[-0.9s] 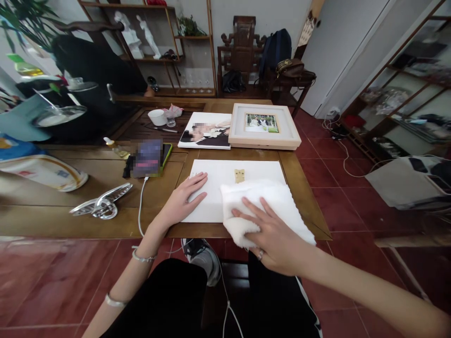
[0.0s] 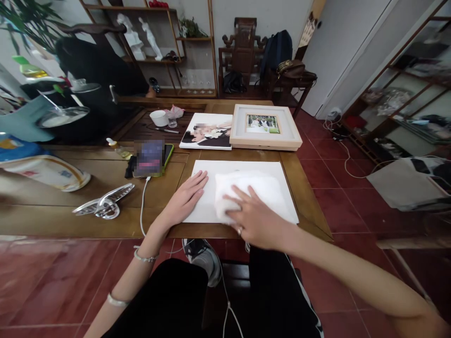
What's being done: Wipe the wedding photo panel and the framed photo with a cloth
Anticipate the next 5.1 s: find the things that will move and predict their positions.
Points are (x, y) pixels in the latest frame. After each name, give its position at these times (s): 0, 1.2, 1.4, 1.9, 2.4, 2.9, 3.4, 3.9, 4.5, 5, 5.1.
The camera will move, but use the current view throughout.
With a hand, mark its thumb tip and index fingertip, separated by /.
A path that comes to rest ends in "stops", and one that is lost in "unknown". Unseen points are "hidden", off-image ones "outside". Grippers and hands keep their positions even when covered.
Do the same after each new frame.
white folded cloth: (252, 197) (237, 177) (237, 215) (242, 170) (243, 206) (214, 163) (271, 166) (282, 191) (277, 175) (292, 221) (290, 216)
left hand: (205, 191)/(212, 177) (202, 188)/(210, 177) (202, 188)/(211, 177) (198, 185)/(206, 173) (199, 186)/(207, 178) (203, 188)/(210, 182) stops
right hand: (233, 224)/(222, 218) (216, 200)/(209, 193) (216, 250)/(205, 241) (218, 186)/(212, 179) (219, 234)/(209, 226) (194, 169)/(195, 170) (251, 168)/(251, 172) (267, 211)/(263, 215) (259, 190)/(259, 194) (275, 249)/(272, 255) (274, 242)/(273, 249)

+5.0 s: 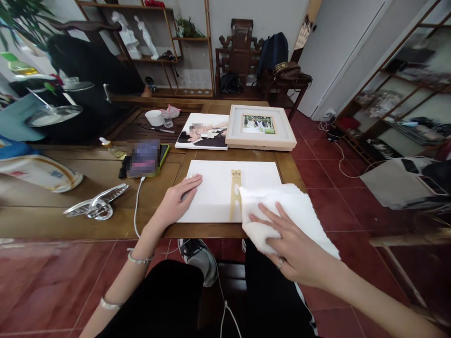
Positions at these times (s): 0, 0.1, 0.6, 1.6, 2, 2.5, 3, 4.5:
white folded cloth: (285, 220) (284, 214) (267, 173) (250, 187) (245, 188) (234, 208) (238, 172) (236, 169)
right hand: (269, 248)/(266, 253) (268, 241)/(267, 248) (248, 181)/(250, 187) (228, 204)/(227, 204) (224, 206)/(223, 206) (212, 239)/(208, 235) (213, 187)/(210, 183) (209, 176)/(213, 180)

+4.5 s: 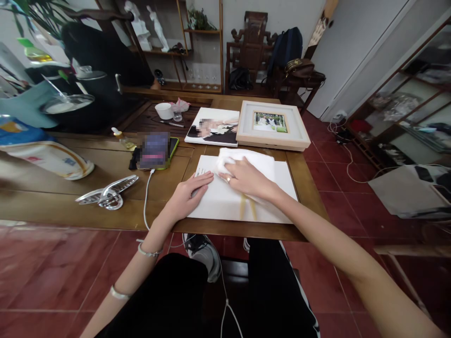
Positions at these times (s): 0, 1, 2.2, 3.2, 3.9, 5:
white folded cloth: (247, 167) (283, 170) (293, 213) (288, 211) (272, 170) (250, 208)
right hand: (220, 173)/(222, 177) (266, 179)/(269, 186) (280, 238)/(293, 250) (272, 231)/(281, 243) (251, 174)/(254, 184) (227, 239)/(225, 233)

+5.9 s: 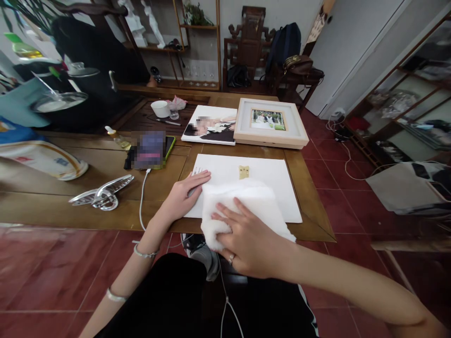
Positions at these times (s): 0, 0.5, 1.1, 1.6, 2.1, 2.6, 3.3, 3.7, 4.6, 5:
white folded cloth: (243, 215) (235, 171) (249, 174) (224, 160) (283, 170) (287, 197) (295, 217) (280, 183) (261, 172) (259, 194)
left hand: (203, 186)/(213, 178) (196, 182)/(205, 164) (205, 185)/(213, 179) (206, 185)/(213, 180) (210, 190)/(212, 171) stops
right hand: (219, 246)/(219, 242) (210, 187)/(209, 187) (224, 182)/(231, 187) (201, 156)/(211, 165) (267, 174)/(273, 185) (268, 214)/(277, 216) (287, 242)/(286, 255) (263, 191)/(268, 196) (249, 189)/(243, 186) (244, 222)/(231, 217)

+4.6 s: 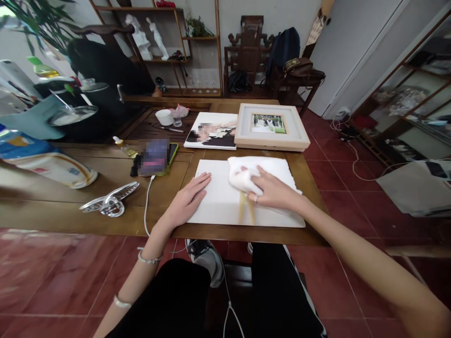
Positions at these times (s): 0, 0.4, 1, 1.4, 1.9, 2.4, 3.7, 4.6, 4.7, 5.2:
white folded cloth: (262, 177) (261, 199) (250, 174) (245, 211) (244, 192) (250, 182) (234, 165) (298, 220) (294, 210) (286, 179)
right hand: (250, 194)/(245, 191) (246, 228)/(233, 222) (231, 196)/(221, 188) (227, 245)/(216, 237) (223, 214)/(214, 207) (238, 202)/(227, 197) (222, 175)/(214, 175) (299, 256)/(288, 266) (294, 240)/(284, 248) (276, 196)/(266, 197)

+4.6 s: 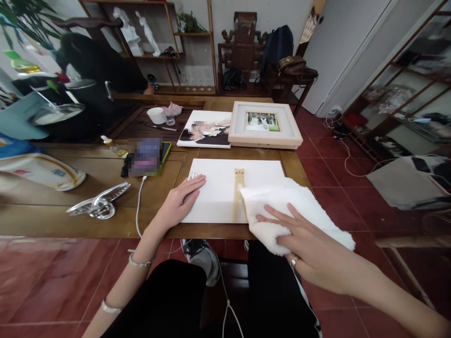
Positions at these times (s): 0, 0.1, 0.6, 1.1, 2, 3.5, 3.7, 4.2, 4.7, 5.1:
white folded cloth: (290, 216) (287, 207) (279, 176) (285, 201) (292, 224) (266, 173) (262, 209) (251, 167) (248, 219) (242, 171)
right hand: (291, 250)/(281, 261) (287, 235)/(277, 243) (270, 193)/(260, 194) (283, 229)/(271, 235) (298, 259)/(290, 273) (251, 185)/(241, 187) (257, 236)/(238, 236) (235, 179)/(227, 180) (230, 254)/(220, 251) (222, 188)/(215, 184)

